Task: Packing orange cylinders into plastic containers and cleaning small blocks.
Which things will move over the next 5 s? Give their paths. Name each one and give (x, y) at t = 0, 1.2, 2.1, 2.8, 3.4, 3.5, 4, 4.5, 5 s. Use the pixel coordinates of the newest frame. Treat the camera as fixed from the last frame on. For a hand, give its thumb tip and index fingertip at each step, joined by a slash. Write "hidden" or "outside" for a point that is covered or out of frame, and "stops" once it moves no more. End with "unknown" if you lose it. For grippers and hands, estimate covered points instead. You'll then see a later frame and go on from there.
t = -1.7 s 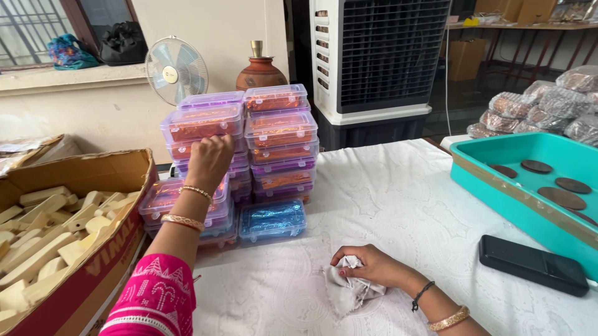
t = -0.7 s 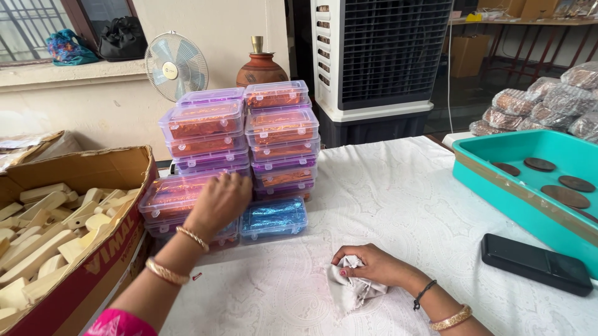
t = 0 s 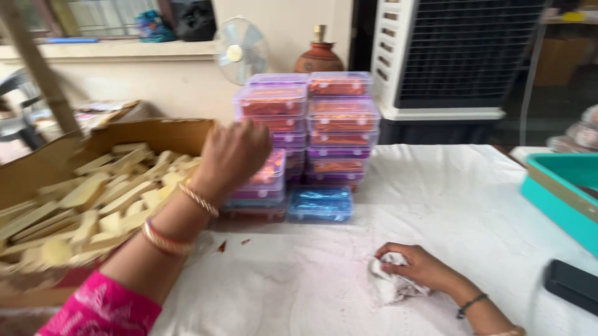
pale wooden block: hidden hidden hidden hidden (125, 183) (143, 179) (158, 197) stops
left hand: (264, 136)/(253, 145) (175, 185)/(176, 169) (174, 176)/(166, 183) (164, 172)/(154, 179) (142, 166)/(135, 184) (143, 154)/(148, 169) (113, 196)/(103, 195) (130, 174)/(112, 184) (144, 180)/(126, 191)

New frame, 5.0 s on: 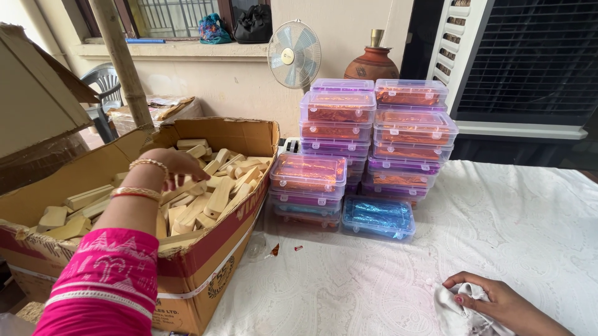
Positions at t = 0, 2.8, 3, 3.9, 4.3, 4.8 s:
white cloth: (462, 311) (459, 312) (463, 309) (454, 302) (460, 306) (465, 309)
right hand: (450, 301)/(450, 294) (451, 299)/(443, 287) (450, 298)/(443, 287) (439, 289)/(440, 283) (446, 292)/(448, 288) (455, 295)/(449, 286)

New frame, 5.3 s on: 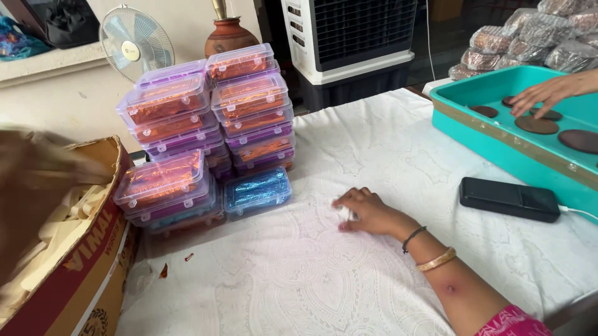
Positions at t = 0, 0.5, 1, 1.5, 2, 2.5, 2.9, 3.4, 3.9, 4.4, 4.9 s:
white cloth: (346, 216) (336, 203) (336, 205) (326, 207) (314, 249) (339, 192) (344, 193) (342, 193) (331, 201) (329, 204) (343, 182)
small stack of pale wooden blocks: hidden (303, 212) (308, 217) (318, 221) (301, 203) (311, 219) (320, 221) (323, 221) (326, 220) (325, 221) (325, 225)
pale wooden block: hidden (321, 203) (324, 207) (345, 203) stops
right hand: (337, 224)/(333, 203) (333, 206)/(328, 189) (327, 208)/(342, 207) (330, 192)/(326, 179) (310, 218)/(304, 227) (334, 206)/(346, 196) (341, 213)/(353, 194) (338, 213)/(349, 195) (339, 214)/(333, 192) (340, 216)/(332, 196) (341, 198)/(345, 179)

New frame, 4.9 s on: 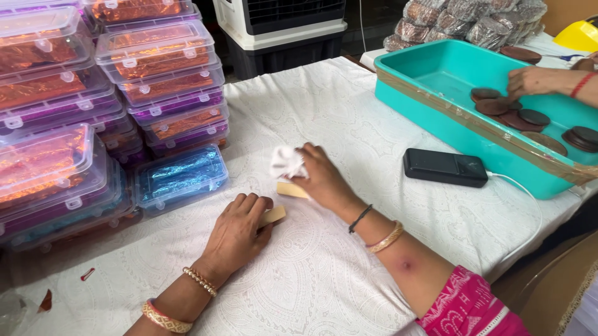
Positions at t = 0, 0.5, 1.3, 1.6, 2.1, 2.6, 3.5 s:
white cloth: (288, 163) (297, 179) (294, 173) (309, 169) (291, 209) (299, 191) (268, 197)
small stack of pale wooden blocks: (269, 217) (268, 217) (268, 215) (266, 218) (262, 220) (264, 205) hidden
pale wooden block: (293, 190) (291, 194) (279, 202) (262, 212) (258, 214) (259, 199) hidden
left hand: (269, 227)/(270, 208) (267, 231)/(266, 210) (272, 217)/(264, 194) (256, 232)/(248, 217) (253, 233)/(245, 216) (257, 217)/(252, 192) (267, 226)/(272, 216)
right hand: (286, 182)/(290, 159) (297, 206)/(306, 180) (294, 170)/(299, 181) (312, 143)/(308, 163) (277, 220)/(265, 196) (289, 206)/(281, 181) (291, 189)/(275, 188)

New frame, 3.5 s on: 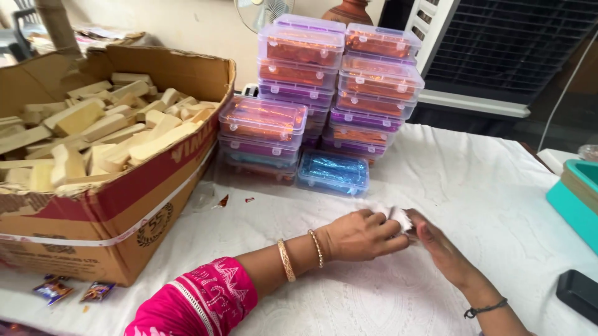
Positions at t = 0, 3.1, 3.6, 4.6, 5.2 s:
white cloth: (398, 219) (244, 182) stops
purple and silver foil sheet: hidden outside (320, 279) (385, 246) (383, 246)
left hand: (390, 240)/(400, 234) outside (354, 230)/(356, 211) (398, 193)/(398, 179) (377, 185)/(385, 186)

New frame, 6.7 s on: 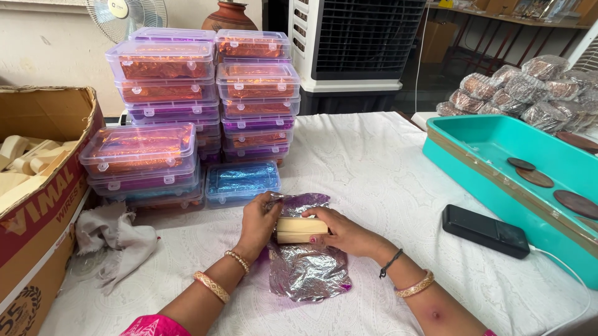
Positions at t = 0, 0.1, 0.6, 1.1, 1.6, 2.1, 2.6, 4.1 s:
left hand: (279, 205)/(282, 198) (279, 202)/(281, 199) (277, 196)/(281, 196) (276, 195)/(279, 192) (274, 199)/(278, 199) (262, 187)/(279, 216) (300, 238)/(292, 213) (283, 241)/(297, 210)
right hand: (309, 241)/(305, 218) (309, 240)/(305, 219) (304, 235)/(304, 214) (301, 236)/(296, 208) (308, 239)/(304, 199) (313, 239)/(304, 216) (312, 234)/(310, 224) (306, 233)/(300, 210)

